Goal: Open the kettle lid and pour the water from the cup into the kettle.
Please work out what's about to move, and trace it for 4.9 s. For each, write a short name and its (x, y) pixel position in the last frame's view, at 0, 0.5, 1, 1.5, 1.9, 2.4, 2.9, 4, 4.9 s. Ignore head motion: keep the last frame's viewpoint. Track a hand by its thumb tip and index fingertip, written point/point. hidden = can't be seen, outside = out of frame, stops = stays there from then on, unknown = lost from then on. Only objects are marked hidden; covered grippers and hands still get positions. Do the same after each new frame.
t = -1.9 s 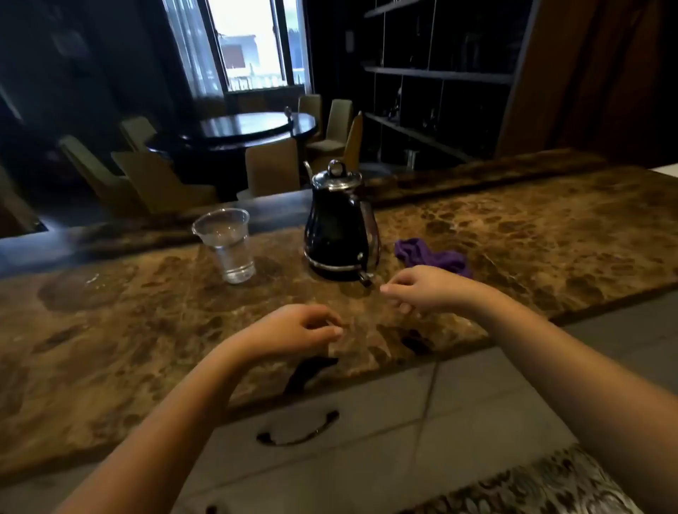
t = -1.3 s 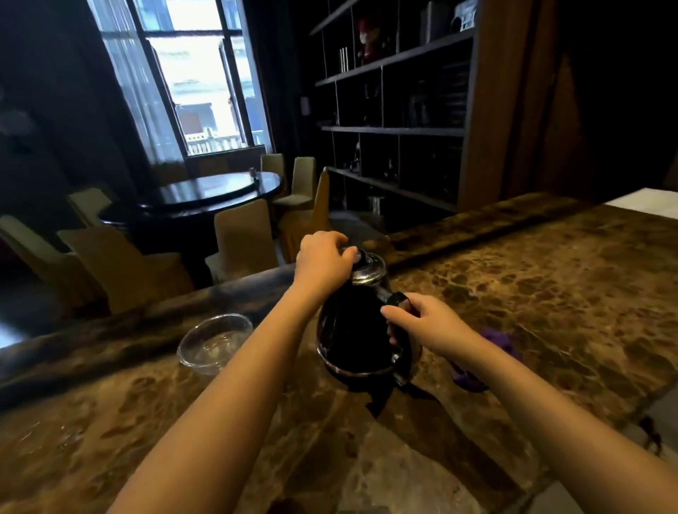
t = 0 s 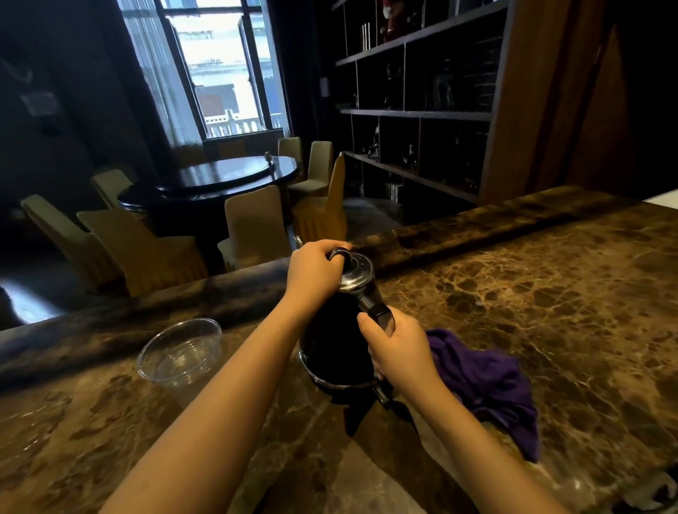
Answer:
black gooseneck kettle: (341, 334) (340, 329) (337, 325) (323, 338) (323, 339) (319, 340) (315, 336) (321, 330) (324, 329)
round metal kettle lid: (351, 269) (344, 259) (295, 357) (284, 432) (287, 431) (275, 435) stops
clear plastic cup: (184, 360) (184, 360) (184, 360) (184, 360) (184, 360) (189, 368) (200, 357) (268, 256) (271, 245)
left hand: (339, 249)/(350, 241) (338, 237)/(351, 241) (285, 329)/(298, 311) (279, 406)/(281, 393) (279, 422)/(276, 386) (222, 392)/(154, 374) (235, 365)/(175, 344) (289, 288)/(252, 230) (276, 279)/(254, 213)
right hand: (357, 313)/(367, 338) (357, 313)/(369, 336) (355, 313)/(368, 335) (342, 318)/(355, 343) (344, 318)/(352, 341) (344, 316)/(356, 344) (346, 317)/(362, 345) (345, 318)/(355, 341) (344, 317)/(348, 338)

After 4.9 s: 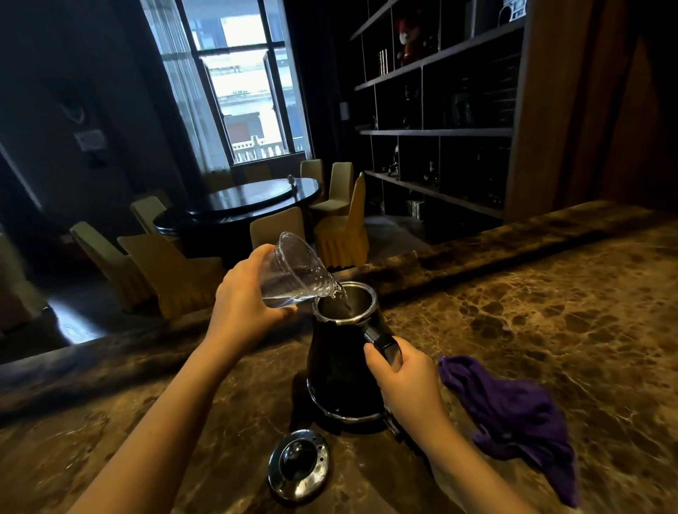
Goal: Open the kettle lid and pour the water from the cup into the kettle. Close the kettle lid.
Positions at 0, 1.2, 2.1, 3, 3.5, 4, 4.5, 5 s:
black gooseneck kettle: (344, 358) (344, 357) (343, 358) (341, 361) (343, 361) (347, 359) (347, 364) (371, 353)
round metal kettle lid: (298, 465) (298, 465) (298, 465) (298, 465) (307, 455) (352, 296) (354, 303) (343, 292)
clear plastic cup: (293, 274) (307, 267) (275, 297) (222, 382) stops
left hand: (298, 307)/(277, 244) (295, 291)/(306, 232) (289, 330)/(260, 272) (257, 428)/(229, 409) (306, 440)/(308, 422) (351, 271)/(339, 278) (353, 285)/(343, 291) (346, 303)/(330, 289)
right hand: (365, 346)/(369, 366) (366, 345)/(379, 371) (364, 345)/(377, 373) (366, 345)/(381, 375) (365, 344)/(381, 373) (367, 345)/(382, 372) (363, 349)/(370, 373) (402, 371)/(405, 372)

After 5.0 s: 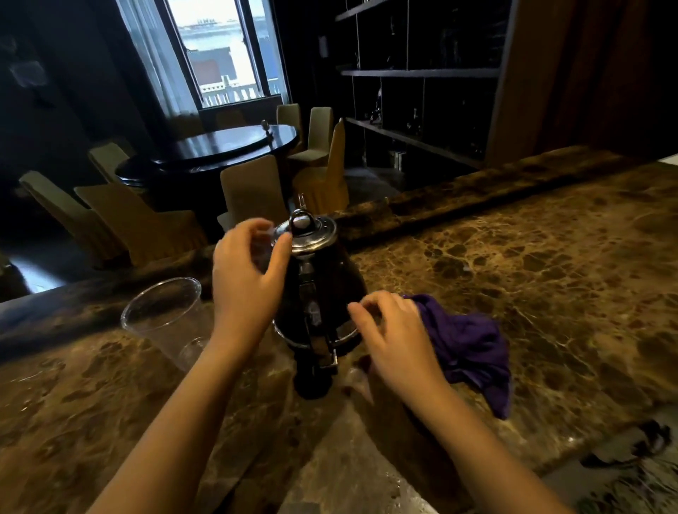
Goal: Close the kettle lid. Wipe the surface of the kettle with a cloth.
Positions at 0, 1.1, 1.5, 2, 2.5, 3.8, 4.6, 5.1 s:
black gooseneck kettle: (319, 288) (306, 280) (288, 271) (300, 269) (303, 281) (296, 278) (313, 285) (324, 271)
purple cloth: (466, 344) (392, 294) (329, 292) (347, 305) (375, 322) (365, 346) (400, 353) (412, 359)
left hand: (292, 236)/(277, 223) (257, 262)/(258, 281) (254, 261)/(258, 283) (253, 261)/(256, 281) (255, 260)/(259, 284) (246, 253)/(248, 280) (241, 251)/(252, 271) (272, 214)/(272, 241)
right hand: (351, 305)/(357, 307) (386, 204)/(373, 218) (299, 311)/(295, 275) (318, 356)/(291, 333) (368, 341)/(342, 311) (350, 322)/(348, 306) (397, 321)/(397, 294) (404, 325)/(398, 298)

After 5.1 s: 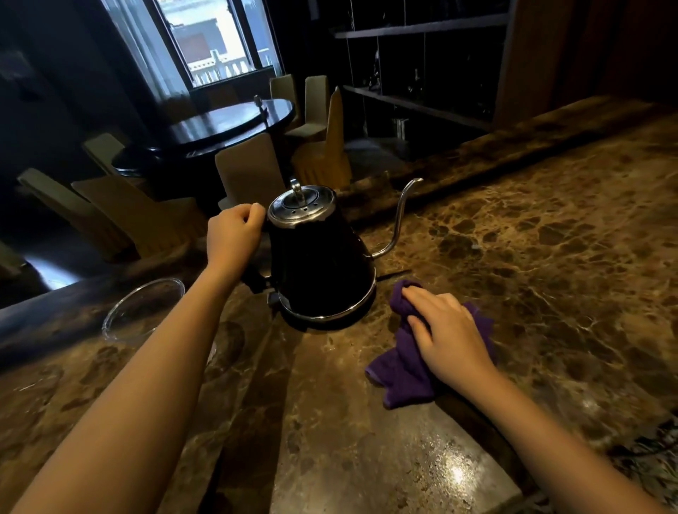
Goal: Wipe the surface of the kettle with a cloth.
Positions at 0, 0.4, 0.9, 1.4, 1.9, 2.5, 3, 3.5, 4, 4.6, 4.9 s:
black gooseneck kettle: (318, 262) (322, 263) (323, 265) (312, 265) (321, 260) (325, 265) (335, 258) (319, 256) (309, 273) (295, 258) (309, 272)
purple cloth: (418, 352) (410, 341) (413, 352) (369, 317) (366, 305) (379, 334) (408, 317) (361, 361) (339, 389) (313, 276) (350, 330)
left hand: (256, 203)/(258, 233) (263, 207)/(262, 234) (263, 209)/(263, 233) (272, 207)/(270, 232) (270, 207)/(268, 231) (273, 200)/(270, 220) (280, 171)/(292, 173) (320, 195)/(313, 189) (300, 217)/(311, 196) (303, 207)/(310, 194) (303, 207)/(311, 195)
right hand: (408, 315)/(400, 286) (391, 293)/(389, 289) (395, 298)/(385, 278) (340, 268)/(343, 225) (353, 275)/(373, 243) (379, 298)/(377, 278) (407, 268)/(413, 234) (326, 318)/(327, 315) (328, 414)/(321, 361) (295, 302)/(298, 259) (353, 356)/(334, 324)

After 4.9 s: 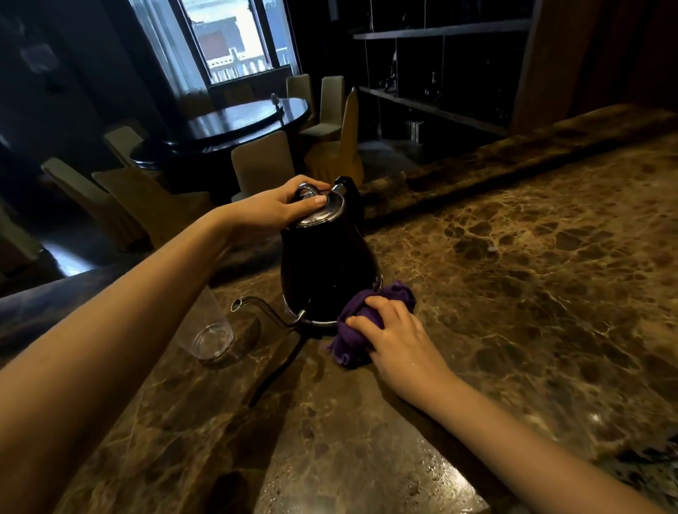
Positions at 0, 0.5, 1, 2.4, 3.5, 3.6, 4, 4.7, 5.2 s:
black gooseneck kettle: (328, 265) (328, 265) (324, 262) (330, 252) (328, 252) (328, 253) (328, 251) (327, 253) (313, 254)
purple cloth: (366, 323) (403, 260) (353, 330) (400, 335) (411, 332) (412, 332) (409, 353) (368, 362) (361, 330)
left hand: (326, 202)/(333, 190) (333, 209)/(331, 190) (327, 209)/(325, 187) (328, 227)/(323, 187) (316, 223)/(322, 187) (319, 222)/(322, 187) (318, 222)/(319, 189) (325, 219)/(320, 187) (326, 221)/(318, 188)
right hand: (367, 349)/(350, 317) (412, 247)/(413, 214) (362, 332)/(341, 304) (374, 263)/(368, 261) (386, 266)/(365, 254) (387, 268)/(366, 257) (377, 304)/(359, 283) (369, 296)/(370, 255) (338, 242)/(341, 209)

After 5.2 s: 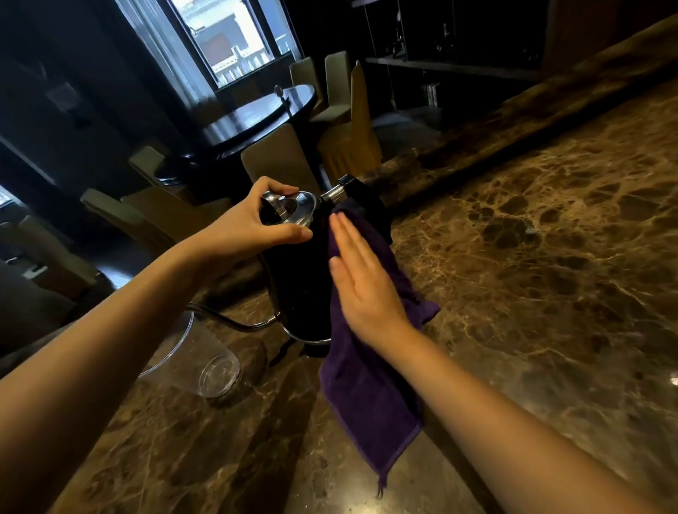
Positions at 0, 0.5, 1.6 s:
purple cloth: (371, 360) (377, 377) (452, 372)
left hand: (312, 235)/(301, 194) (311, 227)/(299, 192) (299, 221)/(293, 147)
right hand: (331, 256)/(331, 215) (367, 299)/(378, 261) (453, 318)/(467, 279)

